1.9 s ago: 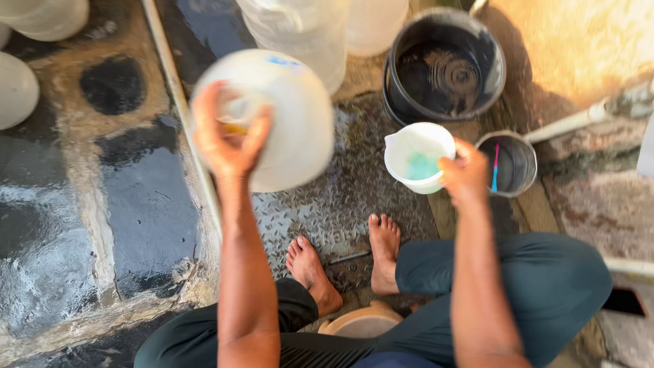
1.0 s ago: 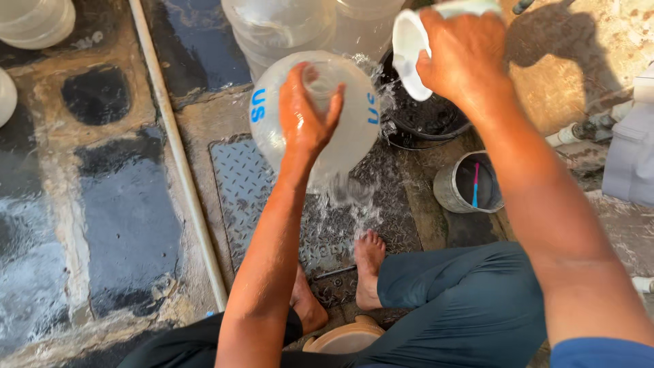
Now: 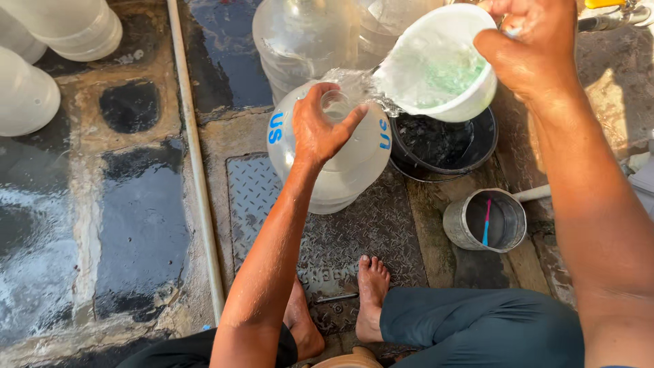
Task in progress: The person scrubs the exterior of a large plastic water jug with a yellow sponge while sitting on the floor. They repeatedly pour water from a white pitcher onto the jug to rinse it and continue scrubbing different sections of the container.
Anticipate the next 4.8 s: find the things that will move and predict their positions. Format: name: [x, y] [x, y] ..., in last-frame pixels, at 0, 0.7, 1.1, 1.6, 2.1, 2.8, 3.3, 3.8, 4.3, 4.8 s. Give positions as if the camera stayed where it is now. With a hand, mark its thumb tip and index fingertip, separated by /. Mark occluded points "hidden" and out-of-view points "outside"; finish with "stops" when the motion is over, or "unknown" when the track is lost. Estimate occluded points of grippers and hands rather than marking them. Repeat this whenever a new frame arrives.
large clear plastic water jug with blue lettering: [329, 146] [345, 145] [345, 145] [330, 138] [297, 198] [297, 205] [310, 205] [324, 189] [321, 190] [316, 198]
white plastic pitcher: [439, 63] [424, 221] stops
yellow sponge: hidden [325, 184] [354, 178] [347, 153] [379, 174] [308, 180] [326, 173] [321, 169] [314, 173] [307, 177]
left hand: [362, 111]/[334, 90] [315, 166]/[313, 149] [338, 170]/[339, 150] [371, 93]/[353, 75] [208, 174]/[184, 172] [183, 203]/[172, 205] [221, 231]/[217, 237] [256, 200]/[224, 204] [306, 233]/[268, 235] [299, 196]/[281, 180]
right hand: [485, 43]/[477, 26] [439, 231]/[451, 224] [362, 199]/[374, 180] [332, 186]/[354, 151] [366, 175]/[374, 157] [310, 202]/[315, 176] [324, 197]/[336, 165] [315, 196]/[329, 160] [263, 231]/[268, 191] [293, 208]/[303, 178]

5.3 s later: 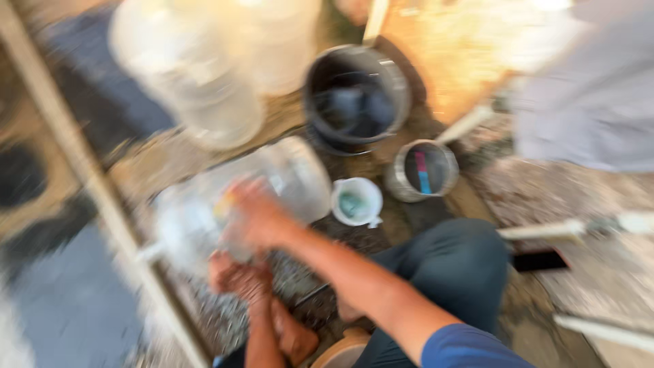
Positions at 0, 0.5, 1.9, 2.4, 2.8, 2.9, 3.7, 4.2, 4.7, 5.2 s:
large clear plastic water jug with blue lettering: [241, 204] [247, 213] [237, 216] [249, 209] [245, 216] [241, 220] [259, 214] [257, 212] [255, 204] [255, 212]
yellow sponge: [222, 208] [245, 187] [274, 157] [283, 154] [279, 163] [278, 165] [288, 159] [288, 156] [300, 148] [274, 164]
left hand: [256, 248]/[224, 251] [236, 232]/[199, 227] [403, 281]/[388, 274] [482, 364]/[454, 348] [435, 301]/[420, 300] [414, 300]/[404, 291] [291, 254]/[257, 247] [248, 240]/[226, 232] [263, 254]/[241, 253] [254, 232]/[231, 221]
right hand: [226, 234]/[229, 194] [233, 214]/[245, 178] [274, 174]/[284, 145] [281, 173]/[291, 143] [277, 180]/[280, 150] [277, 184]/[278, 154] [284, 174]/[294, 146] [281, 168]/[292, 142] [294, 164]/[304, 141] [266, 177]/[274, 153]

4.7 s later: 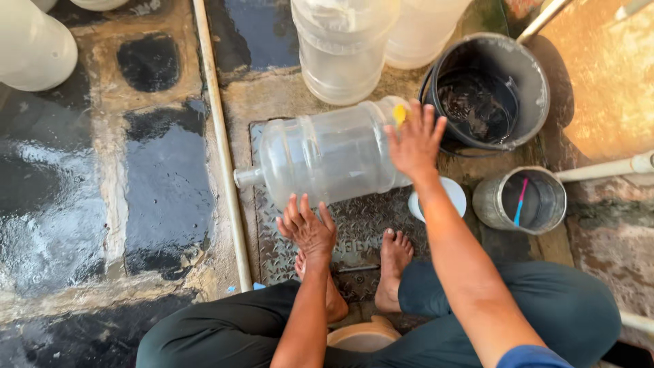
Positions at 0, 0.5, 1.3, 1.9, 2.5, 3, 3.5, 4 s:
large clear plastic water jug with blue lettering: [334, 153] [331, 161] [333, 161] [338, 169] [371, 163] [360, 146] [353, 156] [343, 154]
yellow sponge: [400, 114] [367, 122] [372, 135] [294, 165] [343, 143] [355, 126] [349, 130] [344, 129]
left hand: [322, 203]/[305, 194] [323, 179]/[307, 161] [333, 173]/[309, 147] [347, 210]/[328, 200] [353, 169]/[341, 147] [358, 186]/[344, 169] [328, 170]/[309, 155] [338, 212]/[322, 200]
right hand: [388, 128]/[405, 109] [356, 131]/[371, 110] [351, 154]/[374, 131] [289, 197]/[296, 154] [344, 175]/[344, 146] [352, 151]/[362, 116] [350, 153]/[359, 122] [340, 156]/[351, 125]

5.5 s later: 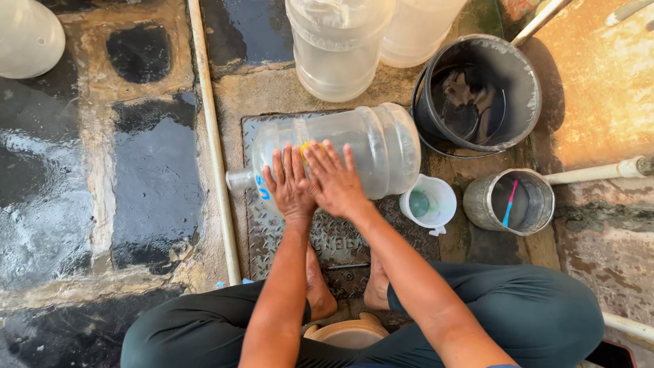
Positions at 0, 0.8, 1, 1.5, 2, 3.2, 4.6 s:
large clear plastic water jug with blue lettering: [332, 158] [326, 151] [317, 159] [330, 169] [332, 161] [310, 158] [326, 159]
yellow sponge: [306, 151] [401, 120] [331, 144] [295, 165] [285, 160] [319, 137] [300, 137]
left hand: [313, 166]/[294, 146] [312, 150]/[293, 128] [304, 166]/[287, 145] [317, 195]/[295, 186] [310, 193]/[289, 178] [323, 197]/[299, 185] [323, 160]/[300, 131]
right hand: [307, 180]/[316, 146] [380, 139]/[404, 119] [322, 175]/[338, 142] [305, 183]/[309, 156] [292, 187]/[295, 157] [310, 170]/[319, 142] [378, 129]/[411, 115]

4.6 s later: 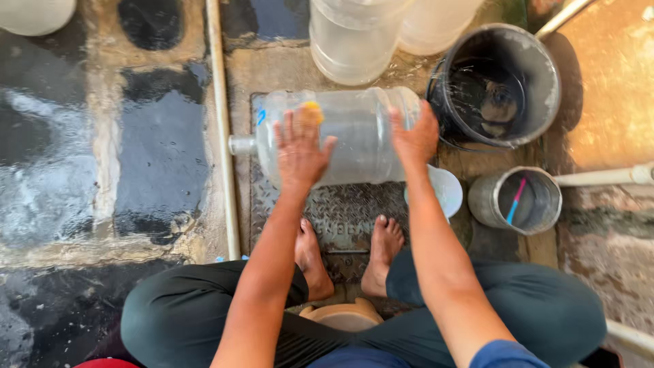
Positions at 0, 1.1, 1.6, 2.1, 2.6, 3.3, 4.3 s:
large clear plastic water jug with blue lettering: [337, 137] [332, 153] [321, 144] [325, 148] [334, 144] [319, 138] [332, 134]
yellow sponge: [312, 112] [305, 140] [393, 132] [281, 122] [285, 122] [291, 118] [304, 118]
left hand: [334, 137]/[312, 106] [324, 162]/[302, 136] [404, 165]/[389, 131] [297, 137]/[278, 120] [309, 139]/[280, 121] [291, 131]/[283, 121] [319, 139]/[303, 117]
right hand: [392, 109]/[427, 97] [390, 118]/[414, 124] [387, 163]/[409, 154] [390, 160]/[412, 150] [403, 130]/[427, 127] [385, 161]/[406, 150] [396, 227]/[353, 204]

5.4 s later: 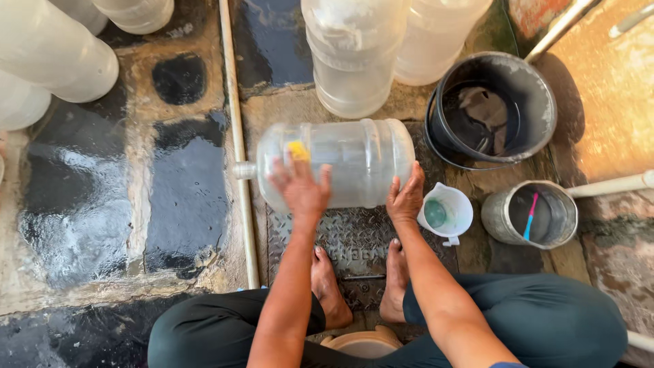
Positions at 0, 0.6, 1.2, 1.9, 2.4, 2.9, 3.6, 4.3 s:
large clear plastic water jug with blue lettering: [333, 166] [345, 171] [345, 175] [348, 172] [337, 183] [341, 176] [343, 183] [348, 174]
yellow sponge: [297, 151] [335, 163] [315, 166] [389, 139] [355, 149] [341, 160] [409, 142] [344, 152]
left hand: [327, 170]/[300, 154] [335, 172]/[317, 152] [337, 195]/[311, 173] [327, 175]/[308, 161] [308, 180]/[295, 167] [328, 212]/[311, 199] [308, 179]/[289, 167] [320, 210]/[292, 205]
right hand: [396, 178]/[417, 164] [340, 187]/[339, 162] [318, 182]/[327, 155] [384, 150]/[398, 132] [348, 165]/[367, 139] [331, 182]/[346, 152] [389, 157]/[407, 138] [329, 189]/[345, 156]

